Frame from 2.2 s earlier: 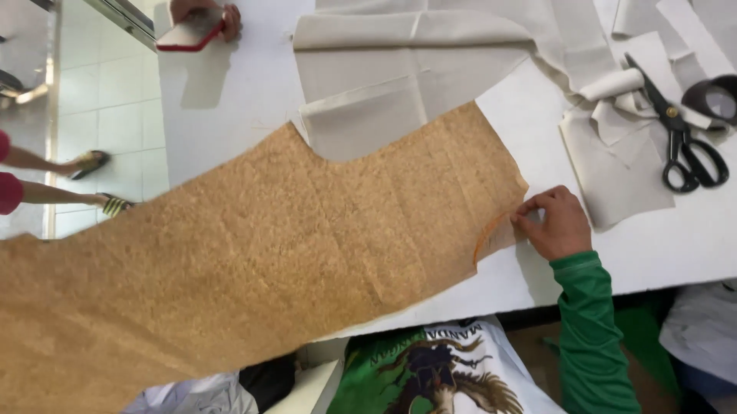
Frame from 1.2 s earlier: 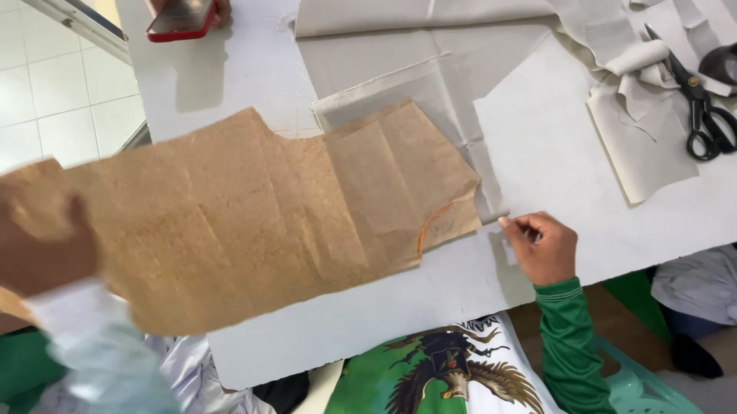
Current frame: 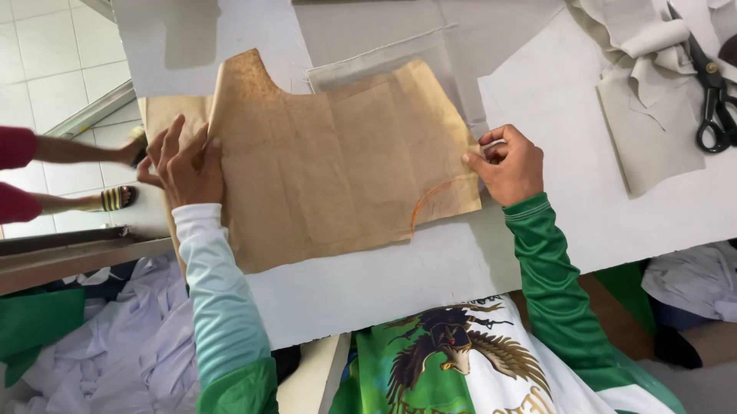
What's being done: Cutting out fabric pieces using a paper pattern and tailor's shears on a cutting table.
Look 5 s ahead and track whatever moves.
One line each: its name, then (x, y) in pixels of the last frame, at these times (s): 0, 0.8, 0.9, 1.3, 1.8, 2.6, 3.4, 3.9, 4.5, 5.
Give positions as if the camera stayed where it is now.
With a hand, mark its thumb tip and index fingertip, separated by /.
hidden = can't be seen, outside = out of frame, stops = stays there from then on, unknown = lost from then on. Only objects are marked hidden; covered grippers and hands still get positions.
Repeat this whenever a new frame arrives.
brown paper pattern: (309, 170) (302, 169) (300, 169) (301, 168) (302, 169) (303, 169) (309, 171) (311, 165) (365, 151) (345, 159)
left hand: (218, 140)/(205, 127) (224, 146)/(202, 130) (219, 143)/(207, 131) (224, 140)/(205, 128) (224, 142)/(205, 131) (224, 142)/(203, 130) (391, 182)/(378, 145) (402, 190)/(386, 149) (414, 190)/(410, 144) (408, 192)/(404, 146)
right hand: (466, 158)/(482, 148) (463, 162)/(469, 148) (462, 160)/(466, 148) (467, 155)/(469, 145) (470, 153)/(482, 149) (471, 150)/(484, 153) (479, 144)/(490, 148) (507, 150)/(512, 151) (487, 185)/(480, 177) (488, 170)/(485, 163)

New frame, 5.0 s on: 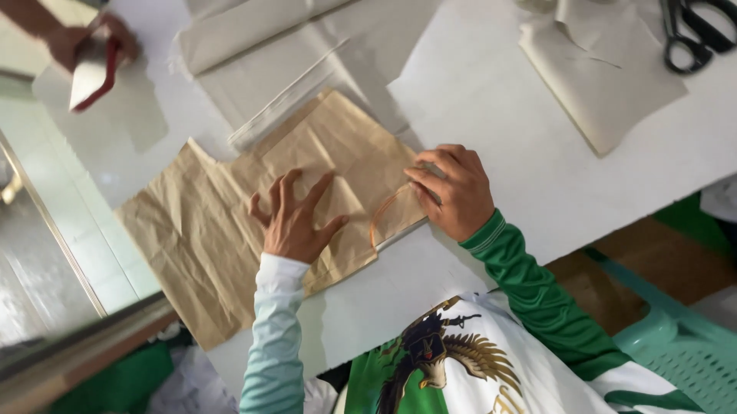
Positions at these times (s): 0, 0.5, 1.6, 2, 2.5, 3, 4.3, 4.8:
brown paper pattern: (267, 216) (258, 226) (252, 234) (260, 232) (263, 228) (248, 239) (269, 227) (261, 225)
left hand: (348, 220)/(330, 177) (349, 230)/(320, 183) (350, 230)/(323, 183) (343, 231)/(315, 188) (343, 229)/(313, 185) stops
right hand: (413, 180)/(408, 174) (398, 201)/(385, 180) (491, 192)/(488, 186) (415, 182)/(410, 168) (414, 178)/(411, 167) (363, 209)/(369, 205) unknown

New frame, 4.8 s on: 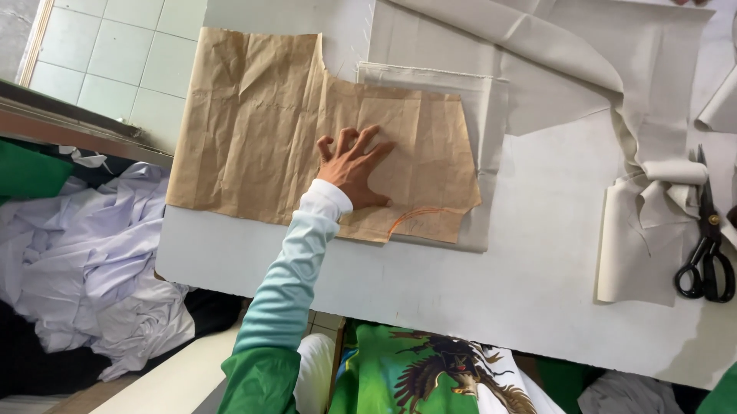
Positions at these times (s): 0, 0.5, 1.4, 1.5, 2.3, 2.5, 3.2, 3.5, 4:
left hand: (384, 202)/(391, 149) (387, 209)/(394, 151) (395, 194)/(389, 153) (395, 193)/(388, 153) (393, 197)/(387, 156) (393, 208)/(392, 160) (388, 219)/(395, 161) (388, 223)/(395, 162) (381, 234)/(395, 162)

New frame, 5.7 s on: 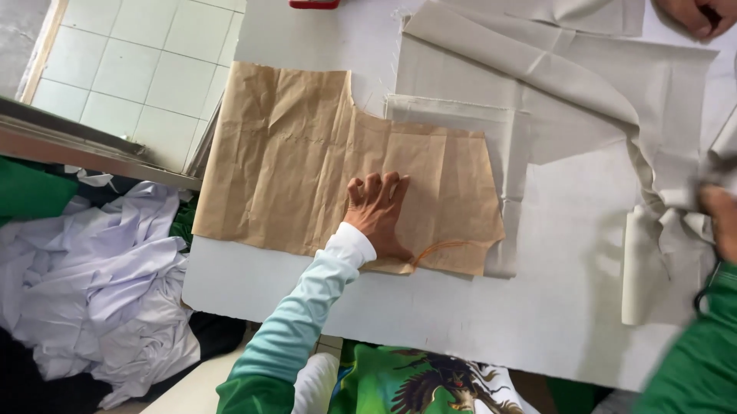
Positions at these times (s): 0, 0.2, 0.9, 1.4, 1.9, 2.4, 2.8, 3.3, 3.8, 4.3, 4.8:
brown paper pattern: (348, 178) (348, 177) (346, 167) (345, 168) (350, 170) (356, 168) (345, 171) (348, 162) (351, 163) stops
black ring weight: hidden (501, 169) (393, 153) stops
left hand: (405, 260)/(403, 181) (402, 260)/(400, 172) (405, 252)/(394, 205) (407, 252)/(410, 214) (429, 240)/(436, 215) (461, 158)/(463, 149) (479, 137)/(474, 131) (478, 132)/(475, 129) (480, 144)/(489, 134) (413, 238)/(416, 221) (411, 250)/(425, 210)
right hand: (648, 207)/(681, 184) (490, 187)/(523, 159) (385, 175)/(404, 138) (454, 232)/(453, 220) (475, 268)/(472, 260) (479, 265)/(476, 260) (479, 265)/(479, 258) (476, 265)/(478, 258) (477, 266)/(477, 261) (479, 267)/(476, 259) (445, 222)/(438, 202)

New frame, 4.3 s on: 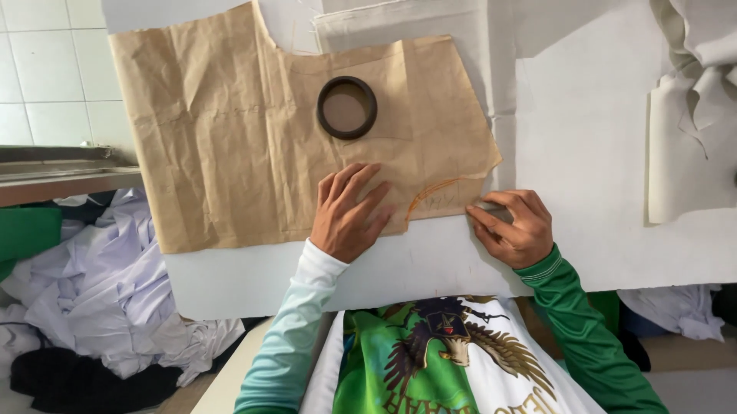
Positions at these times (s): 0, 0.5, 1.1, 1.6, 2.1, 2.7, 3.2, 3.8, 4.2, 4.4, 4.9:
black ring weight: (347, 108) (347, 108) (347, 108) (347, 108) (347, 108) (347, 108) (328, 101) (305, 104) stops
wooden ruler: hidden hidden outside outside outside outside (403, 118) (392, 122) (387, 123) stops
left hand: (392, 205)/(390, 186) (396, 216)/(399, 168) (393, 205)/(399, 173) unknown
right hand: (476, 215)/(471, 208) (426, 176)/(411, 156) (692, 230)/(696, 220) outside outside (413, 214)/(426, 218) (381, 179)/(382, 132) (386, 186)/(379, 136) (391, 185)/(373, 138) (391, 184)/(371, 138) (388, 177)/(386, 134)

